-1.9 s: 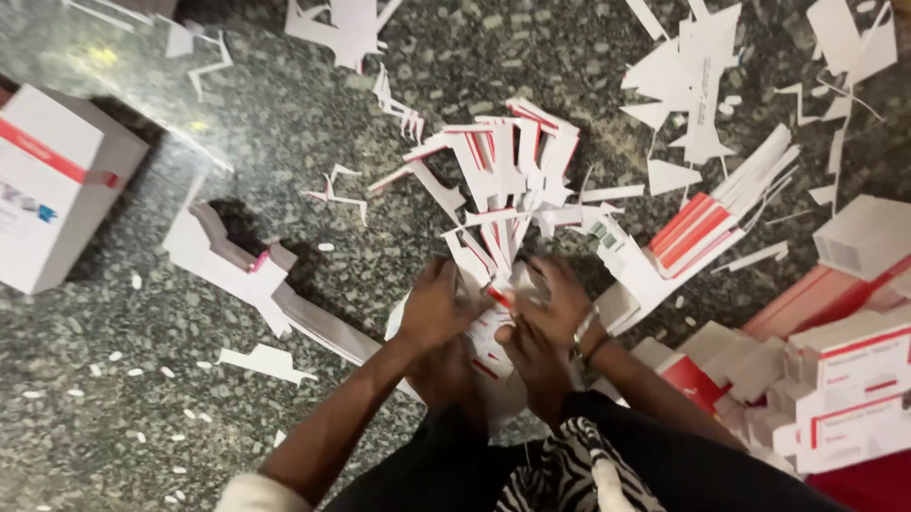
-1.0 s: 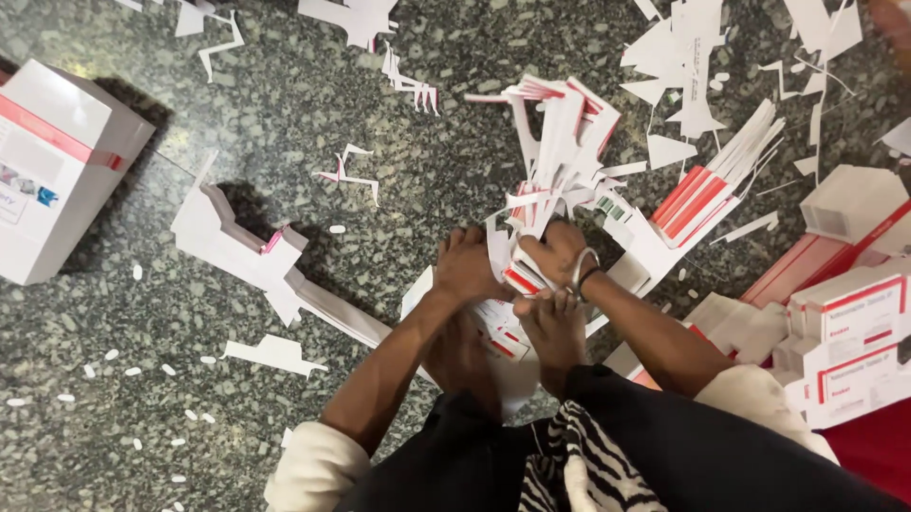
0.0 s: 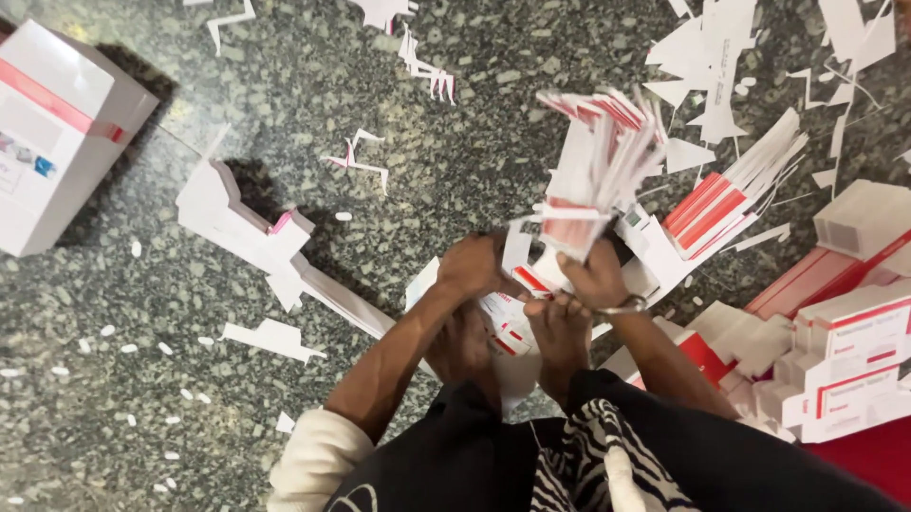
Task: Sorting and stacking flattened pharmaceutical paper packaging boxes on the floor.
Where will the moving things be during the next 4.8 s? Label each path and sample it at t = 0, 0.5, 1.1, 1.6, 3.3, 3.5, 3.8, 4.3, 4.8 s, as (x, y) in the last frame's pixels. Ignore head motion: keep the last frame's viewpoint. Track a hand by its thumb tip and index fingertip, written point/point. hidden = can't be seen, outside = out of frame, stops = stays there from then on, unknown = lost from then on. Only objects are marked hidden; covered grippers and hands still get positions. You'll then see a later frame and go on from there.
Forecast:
stack of flat white and red medicine cartons: (507, 324) (516, 318) (522, 318) (521, 308) hidden hidden hidden hidden (625, 248)
small bundle of white and red paper offcuts: (598, 168) (571, 173) (583, 166) (773, 209) hidden hidden hidden hidden hidden
left hand: (521, 303)/(513, 253) (519, 299)/(510, 242) (521, 300)/(512, 237) (520, 265)/(500, 250) outside outside outside outside outside
right hand: (557, 258)/(556, 255) (543, 303)/(539, 270) (532, 270)/(540, 254) (719, 276)/(717, 273) unknown

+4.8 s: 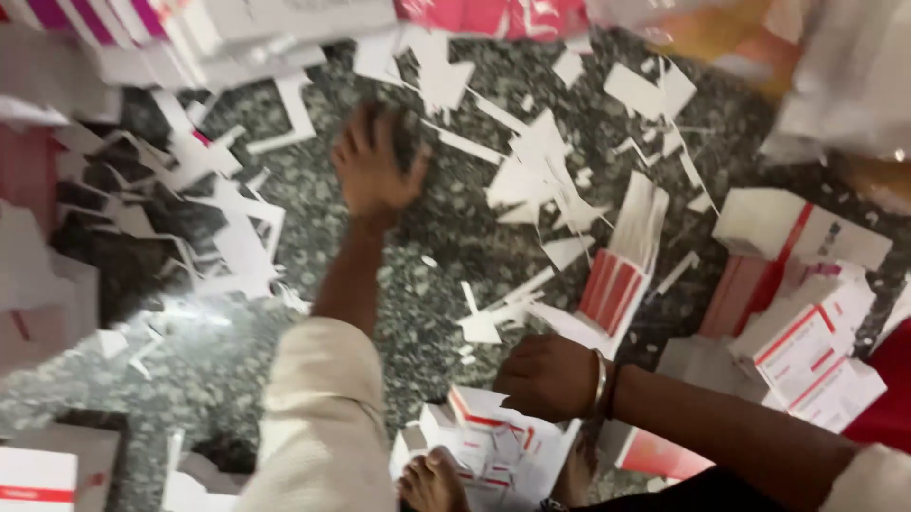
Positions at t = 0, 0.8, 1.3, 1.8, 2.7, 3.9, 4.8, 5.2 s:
stack of flat white and red medicine cartons: (491, 452) (501, 475) (504, 470) (477, 485) (456, 491) (451, 484) (474, 494) (471, 501)
large V-shaped stack of paper trim: (598, 320) (598, 320) (598, 320) (598, 320) (337, 444) (339, 432) (362, 433) (374, 428)
left hand: (421, 148)/(385, 107) (466, 462)/(450, 432) outside outside (449, 476)/(421, 413) (406, 407)/(357, 361) (448, 502)/(418, 454) outside
right hand: (511, 407)/(507, 389) (498, 456)/(477, 386) (478, 457)/(474, 373) (460, 467)/(463, 375) (464, 497)/(461, 410) (466, 483)/(473, 406) outside/(398, 449) outside/(418, 452)

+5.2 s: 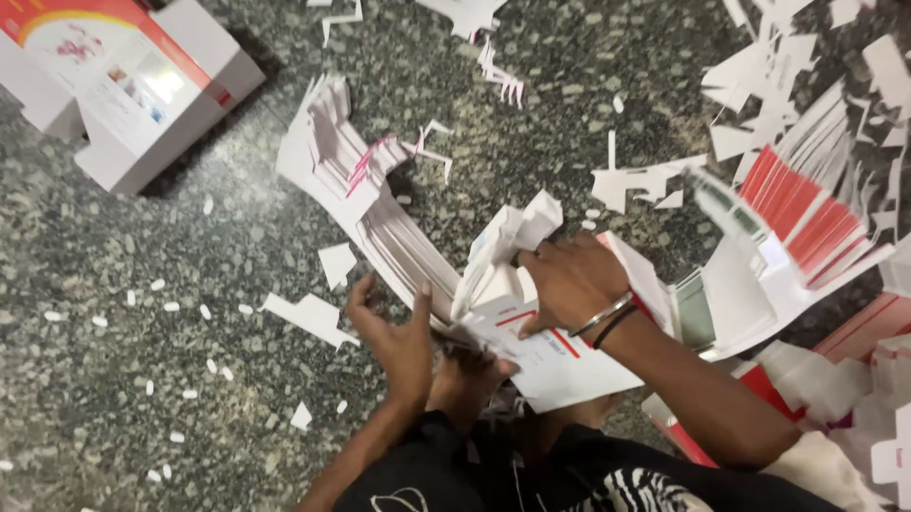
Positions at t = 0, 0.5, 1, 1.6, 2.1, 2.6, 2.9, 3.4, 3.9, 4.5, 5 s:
stack of flat white and red medicine cartons: (562, 334) (550, 324) (560, 309) (589, 295) (648, 315) (677, 348) (711, 327) (693, 319) (731, 292) (723, 288) (727, 295)
large V-shaped stack of paper trim: (406, 256) (421, 231) (437, 237) (442, 208) (487, 194) (559, 220) (575, 230) (521, 250) (504, 314) (493, 308) (502, 311)
left hand: (436, 288)/(388, 273) (454, 259)/(447, 266) (432, 294)/(408, 244) (536, 311)/(509, 251) (542, 313)/(547, 286) (638, 340)/(654, 304) (617, 356)/(632, 302) (536, 353)/(545, 333) (449, 346)/(458, 343) (451, 338)/(481, 327) (454, 328)/(487, 321)
right hand: (524, 339)/(528, 265) (542, 357)/(543, 277) (566, 313)/(589, 261) (606, 282)/(613, 262) (705, 292)/(673, 268) (648, 408)/(720, 287) (678, 335)/(644, 263) (682, 375)/(691, 329) (735, 325)/(770, 296) (747, 329)/(782, 296) (752, 328)/(780, 302)

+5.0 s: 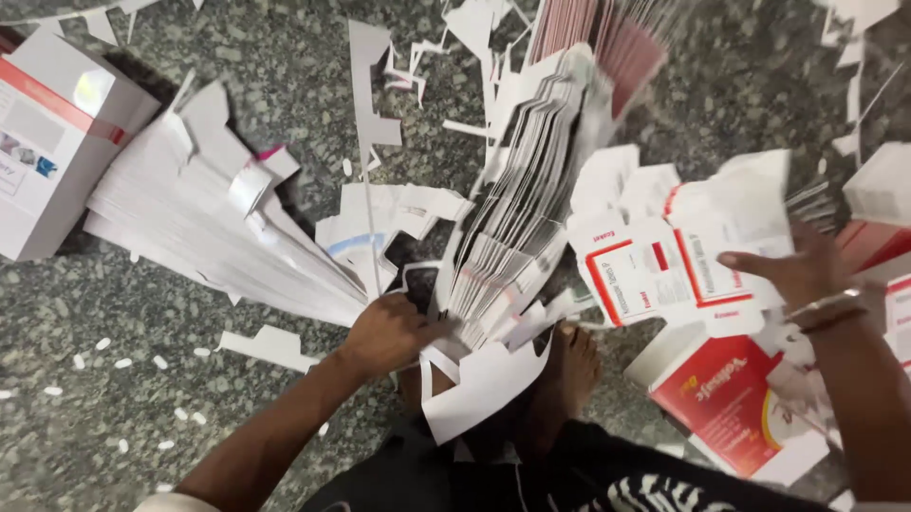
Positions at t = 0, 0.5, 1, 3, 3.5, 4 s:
stack of flat white and red medicine cartons: (680, 249) (688, 249) (692, 205) hidden hidden outside
large V-shaped stack of paper trim: (470, 306) (458, 301) (459, 299) (410, 316) (436, 296) (508, 296)
left hand: (423, 333)/(455, 319) (422, 334)/(451, 321) (422, 331)/(451, 317) (399, 325)/(397, 323) (401, 317)/(401, 312) (443, 330)/(447, 324)
right hand: (715, 276)/(738, 245) (750, 280)/(766, 240) (737, 213)/(753, 203) unknown

